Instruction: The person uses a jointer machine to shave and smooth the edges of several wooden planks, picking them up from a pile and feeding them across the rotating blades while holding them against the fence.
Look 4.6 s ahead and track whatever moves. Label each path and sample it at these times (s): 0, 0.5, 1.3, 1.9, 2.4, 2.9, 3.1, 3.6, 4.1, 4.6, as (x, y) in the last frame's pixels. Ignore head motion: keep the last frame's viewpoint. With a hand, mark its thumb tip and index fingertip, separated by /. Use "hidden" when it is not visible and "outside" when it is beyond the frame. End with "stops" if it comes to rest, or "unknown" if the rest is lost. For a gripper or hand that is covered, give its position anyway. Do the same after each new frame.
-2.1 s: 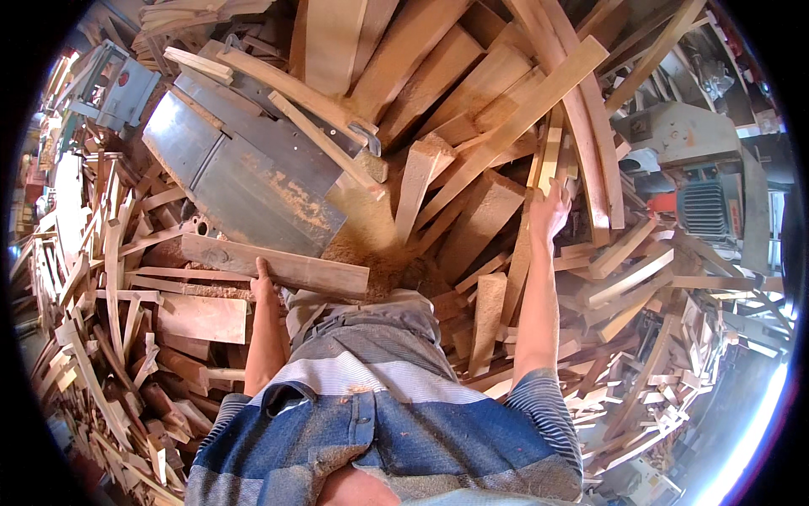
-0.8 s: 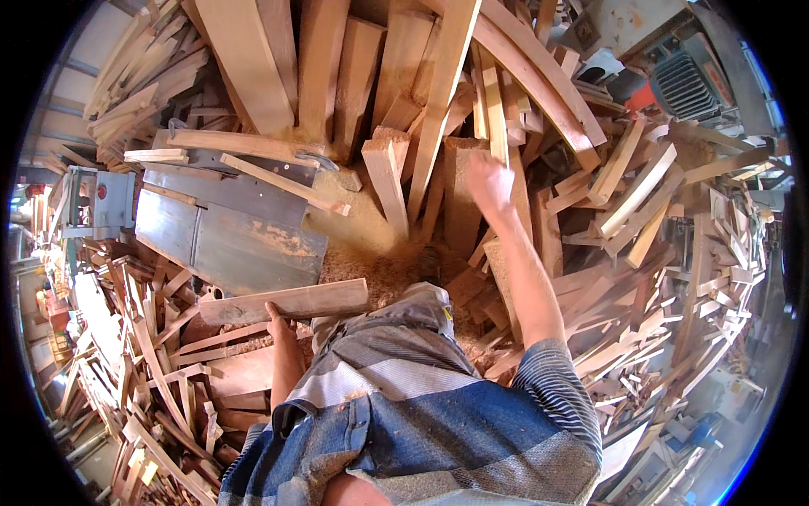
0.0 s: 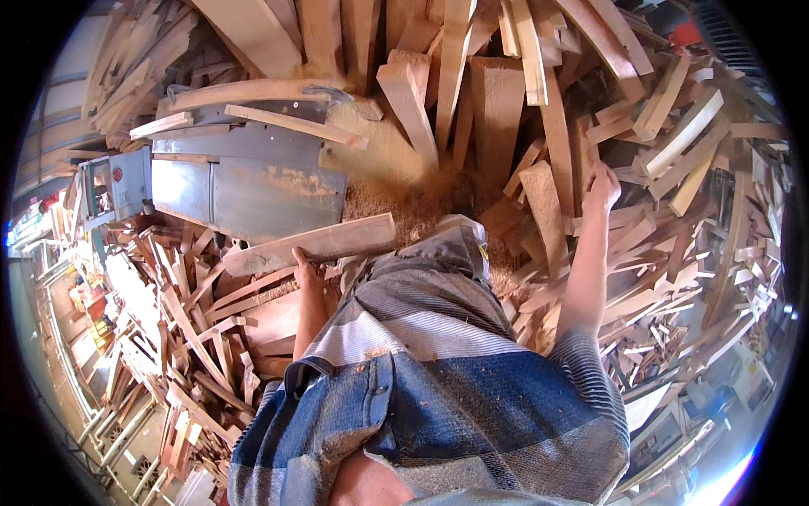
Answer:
thin pale wooden strip: (296, 124) (296, 124) (296, 124) (296, 124) (296, 124) (296, 124) (296, 124) (296, 124) (289, 110) (287, 105)
thin light brown wooden slat: hidden hidden hidden hidden hidden (677, 113) (670, 128) (338, 101) (281, 109) (290, 110)
left hand: (292, 247)/(307, 251) (294, 247)/(308, 254) (296, 248)/(309, 253) (316, 251)/(326, 252) (317, 253)/(327, 250) (310, 245)/(318, 247) (303, 259)/(301, 273) (333, 141)/(321, 146) (318, 110)/(309, 112) (312, 107)/(307, 109)
right hand: (597, 162)/(594, 163) (545, 201)/(544, 202) (547, 152)/(542, 151) (551, 25)/(555, 26) (571, 45)/(572, 47) (655, 136)/(653, 147) (661, 151)/(648, 160) (441, 148)/(450, 148) (356, 99)/(362, 92) (439, 158)/(441, 152)

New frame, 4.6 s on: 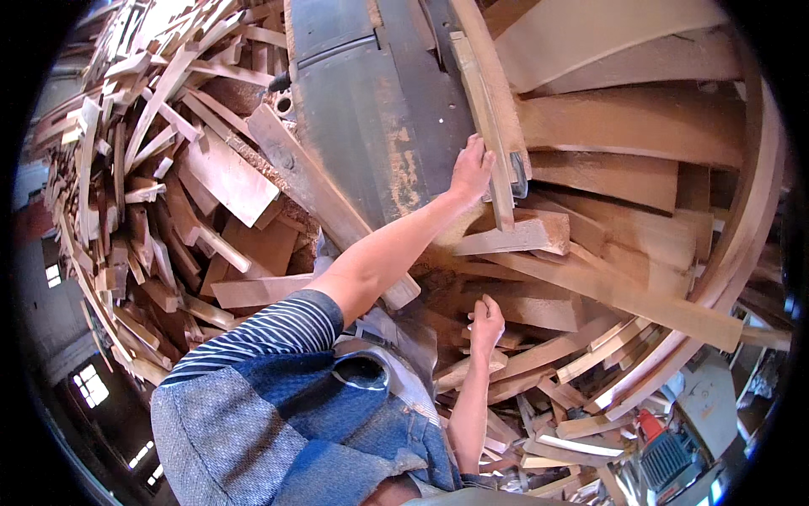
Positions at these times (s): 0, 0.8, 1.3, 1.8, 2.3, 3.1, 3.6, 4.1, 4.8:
dark wooden plank with a knot: (326, 202) (326, 202) (330, 200) (377, 195) (473, 221) (471, 183) (469, 174) (466, 164) (463, 151)
thin pale wooden strip: (488, 126) (476, 104) stops
thin light brown wooden slat: (482, 130) (473, 111) stops
left hand: (491, 154)/(484, 143) (487, 127)/(483, 122) (317, 183)/(292, 182) (358, 171)/(363, 168) (462, 202)/(453, 186) (468, 176)/(461, 153) (466, 162)/(459, 139) (464, 153)/(458, 128) (464, 139)/(455, 117)
right hand: (482, 300)/(485, 293) (495, 219)/(495, 217) (428, 290)/(424, 285) (453, 316)/(455, 306) (501, 332)/(498, 327) (496, 310)/(489, 324) (496, 299)/(488, 315) (497, 291)/(488, 307) (495, 281)/(487, 296)

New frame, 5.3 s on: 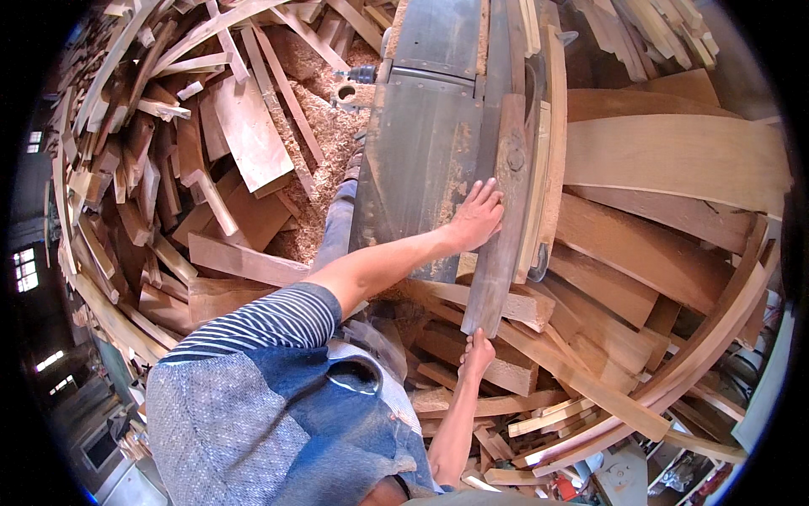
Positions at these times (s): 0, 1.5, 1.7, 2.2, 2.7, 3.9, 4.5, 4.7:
dark wooden plank with a knot: (504, 215) (509, 191) (510, 189) (511, 183) (513, 175) (513, 157) (516, 143) (517, 138)
left hand: (498, 226)/(499, 207) (499, 230)/(499, 211) (500, 228)/(499, 208) (501, 221)/(501, 203) (504, 212)/(503, 193) (450, 212)/(450, 192) (365, 227)/(360, 210) (347, 231)/(339, 215)
right hand: (481, 329)/(470, 340) (489, 309)/(477, 321) (490, 306)/(478, 319) (491, 301)/(481, 313) (494, 294)/(483, 306) (502, 268)/(490, 280) (508, 249)/(496, 262) (509, 242)/(497, 255)

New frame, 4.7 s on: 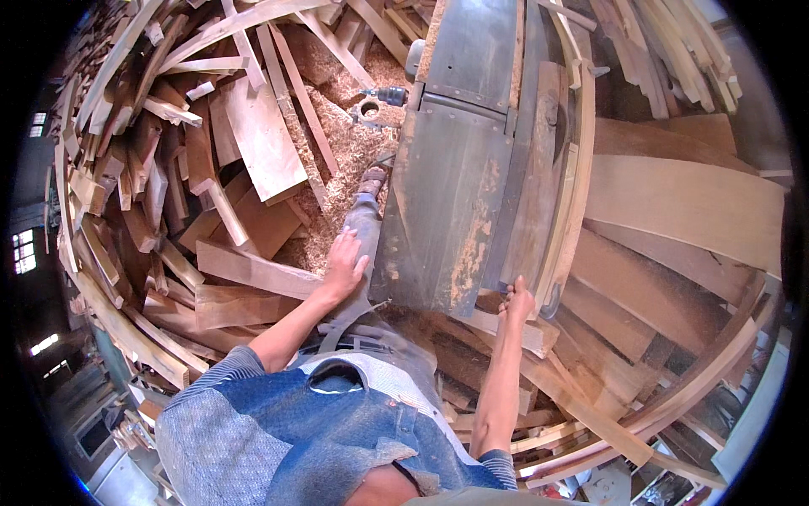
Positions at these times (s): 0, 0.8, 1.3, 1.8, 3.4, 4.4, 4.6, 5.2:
dark wooden plank with a knot: (540, 173) (542, 154) (543, 143) (545, 136) (545, 129) (545, 110) (545, 107) (547, 99)
left hand: (367, 259)/(360, 242) (363, 258)/(353, 242) (361, 257)/(351, 241) (363, 254)/(353, 238) (520, 222)/(524, 212) (526, 196)/(528, 189) (527, 192)/(529, 185) (530, 180)/(532, 173)
right hand: (523, 275)/(510, 287) (530, 250)/(519, 262) (531, 241)/(522, 251) (533, 230)/(524, 243) (547, 236)/(556, 242) (553, 213)/(564, 218) (554, 208)/(565, 214) (558, 196)/(567, 200)

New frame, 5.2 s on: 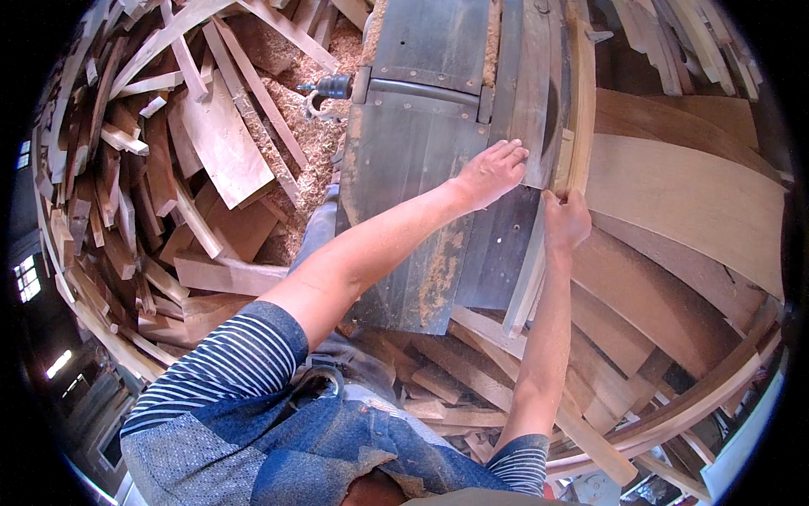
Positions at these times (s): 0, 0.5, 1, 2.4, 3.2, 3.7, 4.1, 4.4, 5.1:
dark wooden plank with a knot: (533, 73) (532, 64) (531, 33) (469, 46) (474, 332) (499, 289) (508, 280) (509, 275) (516, 257)
left hand: (513, 175)/(515, 167) (513, 165)/(518, 155) (513, 118)/(521, 109) (407, 226)/(418, 152) (480, 330)/(473, 319) (501, 301)/(506, 281) (510, 290)/(512, 269) (512, 281)/(515, 260) (502, 303)/(508, 287)
right hand: (548, 192)/(560, 197) (550, 182)/(560, 188) (577, 191)/(581, 200) (430, 348)/(438, 337) (444, 420)/(439, 412) (463, 384)/(454, 382) (469, 380)/(458, 388) (472, 374)/(461, 382) (480, 362)/(468, 371)

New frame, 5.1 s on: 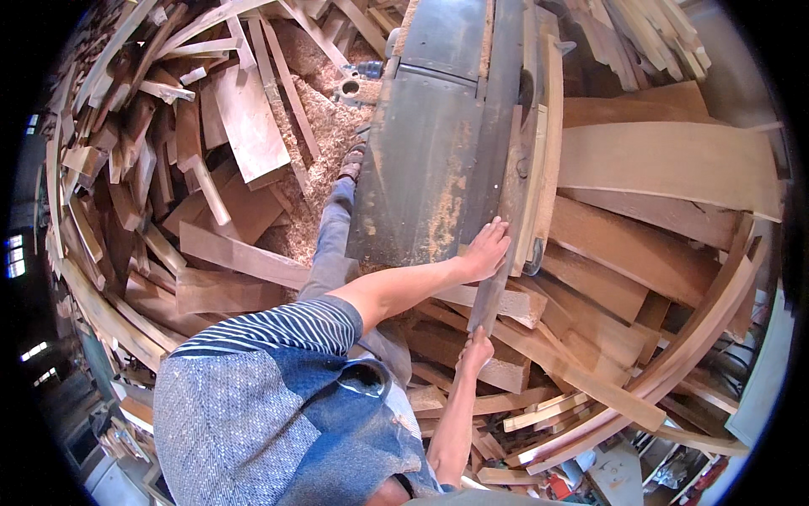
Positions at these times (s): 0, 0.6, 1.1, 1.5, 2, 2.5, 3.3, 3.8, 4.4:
dark wooden plank with a knot: (509, 215) (508, 206) (512, 191) (515, 184) (517, 175) (517, 184) (517, 156) (515, 144) (522, 132)
long narrow wooden offcut: (530, 48) (530, 48) (530, 48) (530, 48) (530, 48) (535, 32) (381, 71) (375, 230) (387, 211)
left hand: (500, 256)/(505, 240) (503, 247)/(508, 228) (503, 234)/(510, 214) (452, 182)/(461, 162) (503, 23)/(497, 15) (547, 40)/(534, 30) (329, 125)/(325, 137) (361, 246)/(347, 257) (384, 224)/(368, 234)
right hand: (483, 327)/(471, 337) (487, 317)/(475, 326) (491, 304)/(480, 314) (492, 294)/(482, 304) (492, 293)/(484, 301) (491, 296)/(482, 304) (497, 253)/(485, 268) (500, 233)/(491, 246) (504, 222)/(494, 236)

